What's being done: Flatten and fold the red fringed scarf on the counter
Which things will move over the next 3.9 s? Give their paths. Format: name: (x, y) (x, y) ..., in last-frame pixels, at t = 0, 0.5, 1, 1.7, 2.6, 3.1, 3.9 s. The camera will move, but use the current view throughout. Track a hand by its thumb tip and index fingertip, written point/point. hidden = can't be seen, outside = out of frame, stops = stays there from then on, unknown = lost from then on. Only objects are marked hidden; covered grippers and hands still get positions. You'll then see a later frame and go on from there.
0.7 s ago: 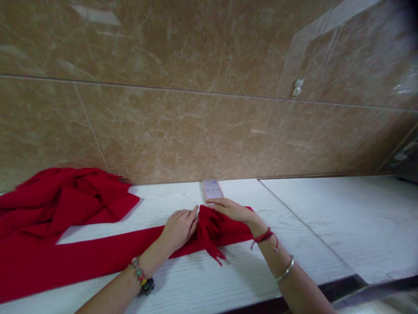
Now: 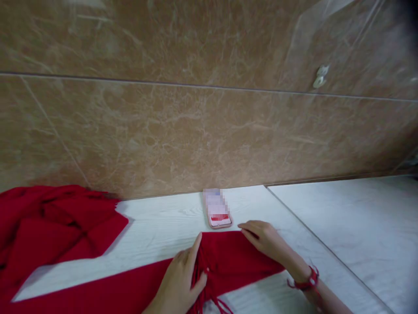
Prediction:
red fringed scarf: (219, 264) (216, 268) (220, 273) (209, 262) (201, 270) (201, 271) (200, 266)
left hand: (200, 272)/(200, 234) (201, 260)/(198, 228) (196, 273)/(197, 240) (199, 259)/(198, 230) (213, 239)/(214, 225) (225, 246)/(221, 234) (218, 239)/(215, 241)
right hand: (244, 232)/(235, 231) (246, 227)/(238, 224) (245, 237)/(237, 233) (250, 231)/(242, 228) (248, 242)/(237, 225) (248, 241)/(240, 227) (244, 231)/(235, 223)

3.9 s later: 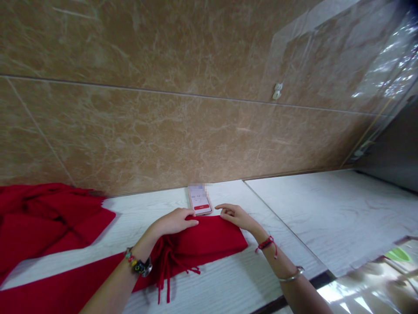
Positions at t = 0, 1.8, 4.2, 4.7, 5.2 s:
red fringed scarf: (183, 245) (163, 238) (168, 257) (168, 253) (176, 255)
left hand: (198, 222)/(196, 225) (110, 208)/(111, 206) (61, 244)/(65, 243) unknown
right hand: (220, 215)/(214, 210) (228, 225)/(223, 222) (298, 239)/(290, 238) (289, 222)/(293, 222) (269, 220)/(273, 221)

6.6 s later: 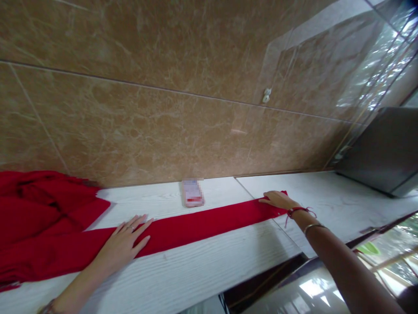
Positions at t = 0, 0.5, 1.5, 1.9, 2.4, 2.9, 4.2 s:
left hand: (147, 237)/(152, 221) (147, 238)/(152, 222) (158, 248)/(167, 230) (159, 249)/(169, 239) (169, 237)/(174, 235) (167, 239)/(171, 239) (165, 244)/(171, 241)
right hand: (260, 199)/(267, 201) (256, 193)/(255, 191) (208, 230)/(199, 217) (210, 236)/(202, 227) (208, 233)/(202, 230) (206, 232)/(204, 233) (211, 233)/(207, 231)

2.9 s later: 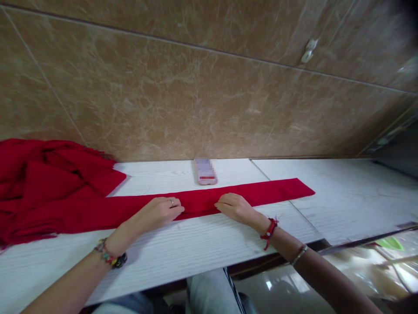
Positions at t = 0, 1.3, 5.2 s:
red fringed scarf: (189, 205) (191, 204) (199, 200)
right hand: (218, 208)/(216, 209) (223, 209)/(218, 208) (267, 199)/(255, 193)

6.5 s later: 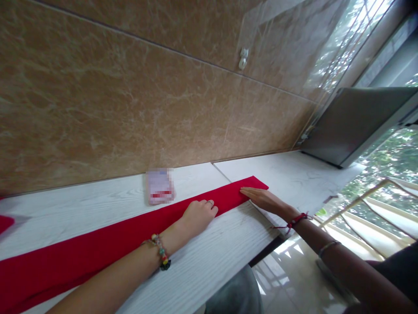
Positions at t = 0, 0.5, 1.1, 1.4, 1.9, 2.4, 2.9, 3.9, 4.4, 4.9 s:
red fringed scarf: (134, 235) (134, 236) (134, 236) (134, 238) (138, 236) (138, 234) (130, 241) (117, 253) (103, 261) (105, 260)
left hand: (210, 214)/(213, 214) (208, 210)/(211, 211) (209, 212)/(214, 210) (211, 217)/(215, 215) (215, 220)/(223, 210) (217, 220)/(224, 211) (218, 223)/(222, 211) (81, 283)/(103, 247) (81, 279)/(98, 244) (82, 279)/(98, 243)
right hand: (251, 197)/(240, 193) (250, 198)/(240, 192) (258, 194)/(248, 189) (265, 192)/(257, 188) (263, 186)/(253, 183) (248, 206)/(238, 195) (237, 196)/(231, 187) (171, 233)/(159, 220) (121, 267)/(105, 247) (116, 266)/(107, 240)

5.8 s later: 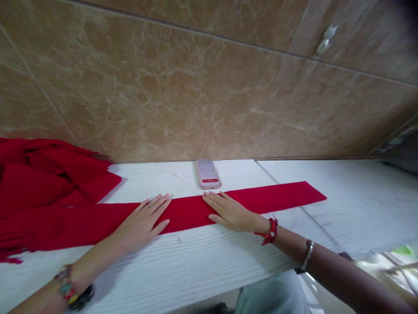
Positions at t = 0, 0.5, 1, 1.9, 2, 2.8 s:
red fringed scarf: (185, 214) (184, 212) (175, 205) (173, 207) (171, 208) (213, 208)
left hand: (168, 222)/(172, 201) (168, 219)/(174, 199) (210, 223)/(214, 205) (209, 223)/(214, 206) (210, 223)/(215, 206) (134, 239)/(141, 214)
right hand: (208, 219)/(202, 200) (276, 195)/(268, 187) (281, 197)/(272, 190) (287, 185)/(281, 175) (263, 190)/(256, 179) (167, 233)/(157, 215)

